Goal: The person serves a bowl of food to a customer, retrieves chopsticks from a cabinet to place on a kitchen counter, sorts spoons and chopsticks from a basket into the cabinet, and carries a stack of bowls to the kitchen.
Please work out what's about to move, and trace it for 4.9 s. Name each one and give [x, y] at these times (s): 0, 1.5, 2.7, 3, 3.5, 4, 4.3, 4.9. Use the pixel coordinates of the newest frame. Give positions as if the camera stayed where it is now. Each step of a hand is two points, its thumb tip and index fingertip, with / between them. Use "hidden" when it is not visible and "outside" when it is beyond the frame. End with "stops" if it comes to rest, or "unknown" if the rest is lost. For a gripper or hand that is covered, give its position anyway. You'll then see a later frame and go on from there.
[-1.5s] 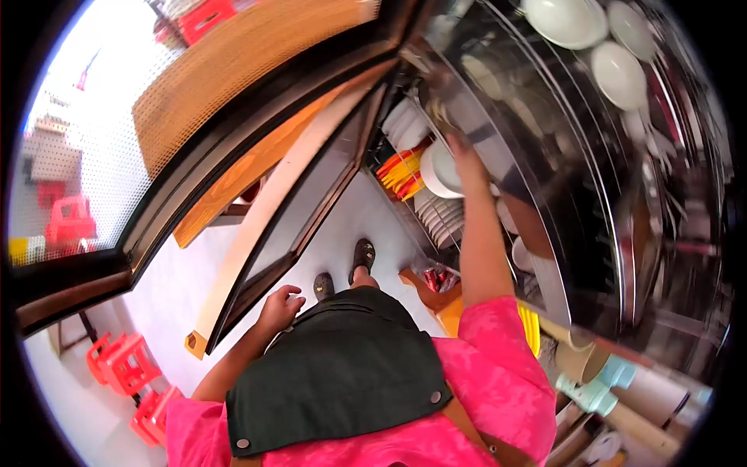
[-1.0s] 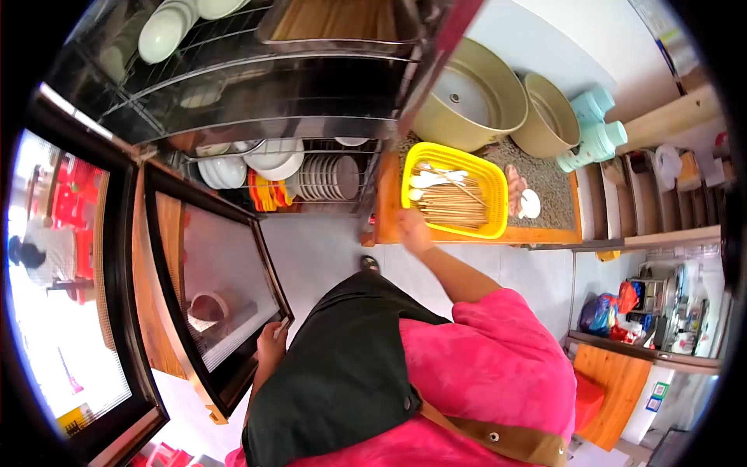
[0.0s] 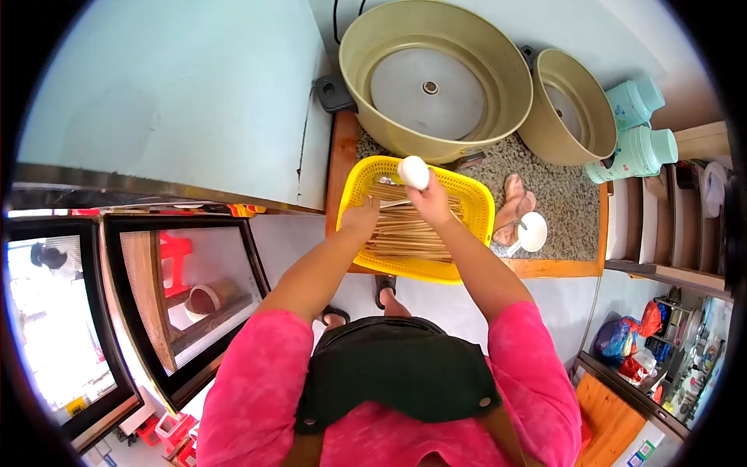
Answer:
bunch of white soup spoons: [413, 173] [490, 221] [142, 225] [143, 198] [148, 190] hidden hidden hidden
left hand: [368, 218]/[371, 199] [370, 215]/[371, 206] [223, 353]/[224, 349] [221, 361]/[227, 361] [227, 363]/[227, 360] [229, 355]/[227, 350] [224, 333]/[222, 328] [308, 305]/[304, 297]
right hand: [411, 188]/[416, 177] [479, 230]/[483, 220] [161, 221]/[160, 209] [156, 198]/[161, 188] [151, 185]/[160, 183] [146, 200]/[158, 199] [205, 275]/[187, 262] [438, 195]/[441, 190]

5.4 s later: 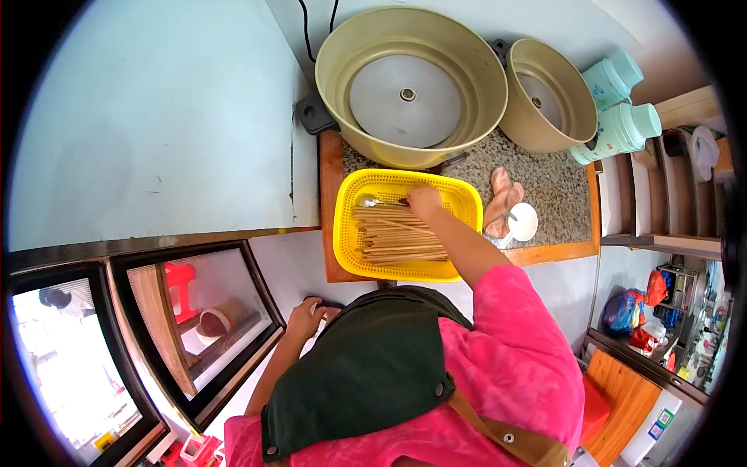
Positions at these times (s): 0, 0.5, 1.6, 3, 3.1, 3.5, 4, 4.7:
metal spoons: [383, 202] [373, 201] [65, 119] [116, 47] stops
bundle of wooden chopsticks: [399, 235] [399, 235] [399, 235] [399, 235] [399, 235] [399, 235] [414, 228] [409, 231]
left hand: [324, 309]/[319, 301] [317, 322]/[310, 314] [221, 346]/[227, 350] [230, 303]/[235, 300] [241, 303]/[246, 301] [329, 253]/[336, 253] [405, 222]/[391, 195] [410, 237]/[403, 234]
right hand: [409, 202]/[410, 197] [387, 203]/[385, 198] [73, 126]/[86, 103] [199, 336]/[178, 334] [296, 331]/[283, 324] [402, 270]/[403, 262] [413, 233]/[416, 237] [412, 226]/[402, 227]

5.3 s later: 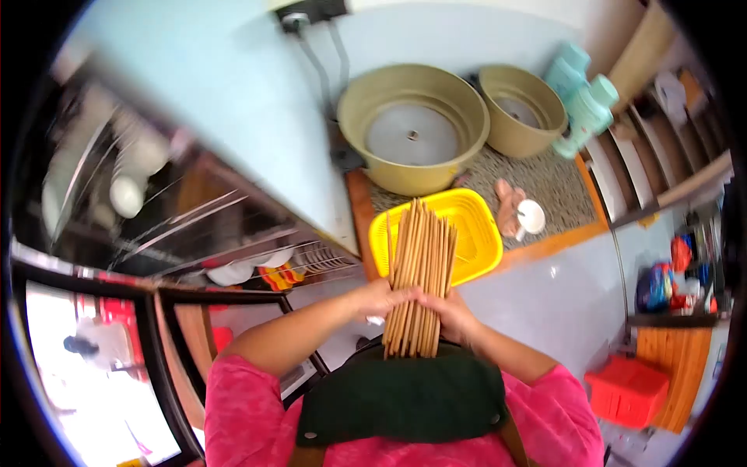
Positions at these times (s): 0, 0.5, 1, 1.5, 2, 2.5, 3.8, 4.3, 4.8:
bundle of wooden chopsticks: [420, 280] [204, 299] [199, 178] [212, 173] [191, 160] [198, 155] [197, 167] stops
left hand: [420, 289]/[421, 286] [179, 318]/[217, 307] [157, 167]/[185, 182] [161, 164]/[186, 180] [175, 176]/[183, 196] [152, 194]/[162, 209] [183, 306]/[195, 298] [162, 225]/[160, 215] [205, 161]/[201, 144]
right hand: [421, 295]/[417, 278] [189, 337]/[200, 305] [177, 145]/[181, 163] [183, 130]/[201, 118] [170, 211]/[165, 184] [163, 215]/[162, 189] [231, 336]/[206, 318] [179, 186]/[185, 170] [436, 291]/[436, 285]

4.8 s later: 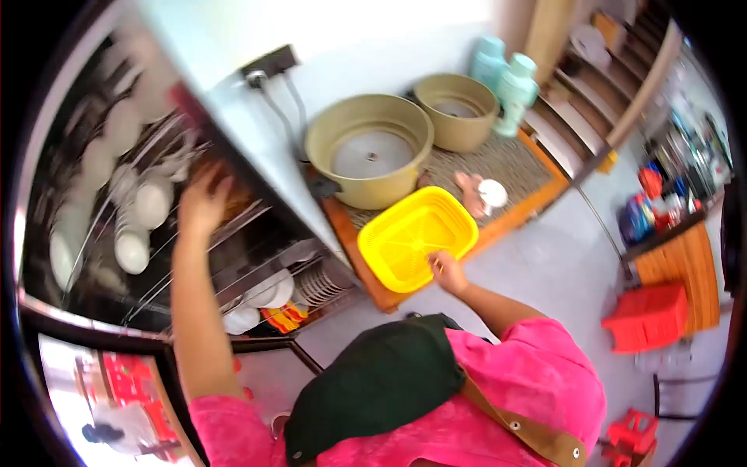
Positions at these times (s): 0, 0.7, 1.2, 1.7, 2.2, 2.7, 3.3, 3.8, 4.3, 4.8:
white plastic ladle: [493, 194] [492, 194] [511, 188] [267, 262] [201, 174] [203, 178] [203, 178] [203, 178] hidden hidden
stack of white bowls: [271, 290] [271, 290] [271, 290] [271, 290] [271, 290] [271, 290] [272, 297] [317, 322] [522, 287] [618, 209]
left hand: [225, 184]/[218, 174] [267, 300]/[266, 297] [333, 326]/[328, 324] [314, 348]/[310, 344] [286, 360]/[287, 359] [273, 313]/[275, 312] [257, 302]/[250, 297] [310, 344]/[300, 324] [499, 303]/[492, 285] [606, 204]/[596, 202]
right hand: [431, 266]/[430, 260] [494, 202]/[489, 202] [520, 197]/[519, 203] [296, 245]/[304, 260] [214, 159]/[214, 168] [296, 285]/[296, 287] [278, 263]/[276, 271] [339, 302]/[327, 306] [556, 279]/[540, 271] [637, 223]/[628, 216]

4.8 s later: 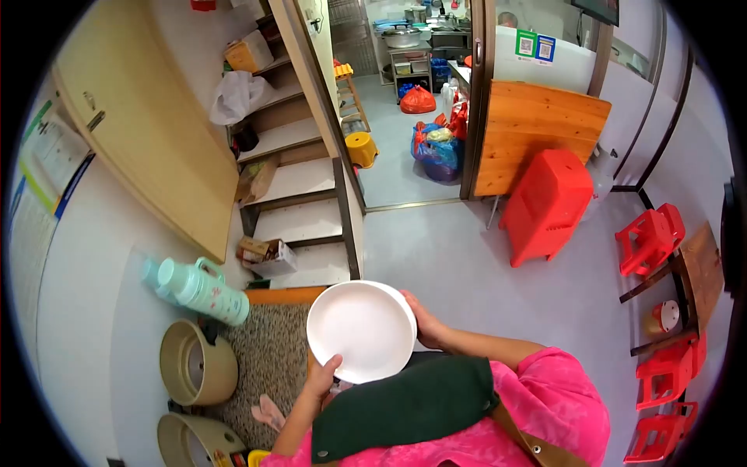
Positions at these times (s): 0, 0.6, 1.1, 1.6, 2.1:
stack of white bowls: [361, 332] [413, 134] [405, 74] [453, 46] [501, 52]
left hand: [338, 355]/[337, 344] [390, 126]/[394, 136] [389, 73]/[393, 82] [439, 41]/[441, 48] [489, 42]/[493, 51]
right hand: [406, 295]/[390, 295] [444, 127]/[436, 133] [427, 67]/[423, 70] [468, 41]/[467, 46] [512, 54]/[511, 55]

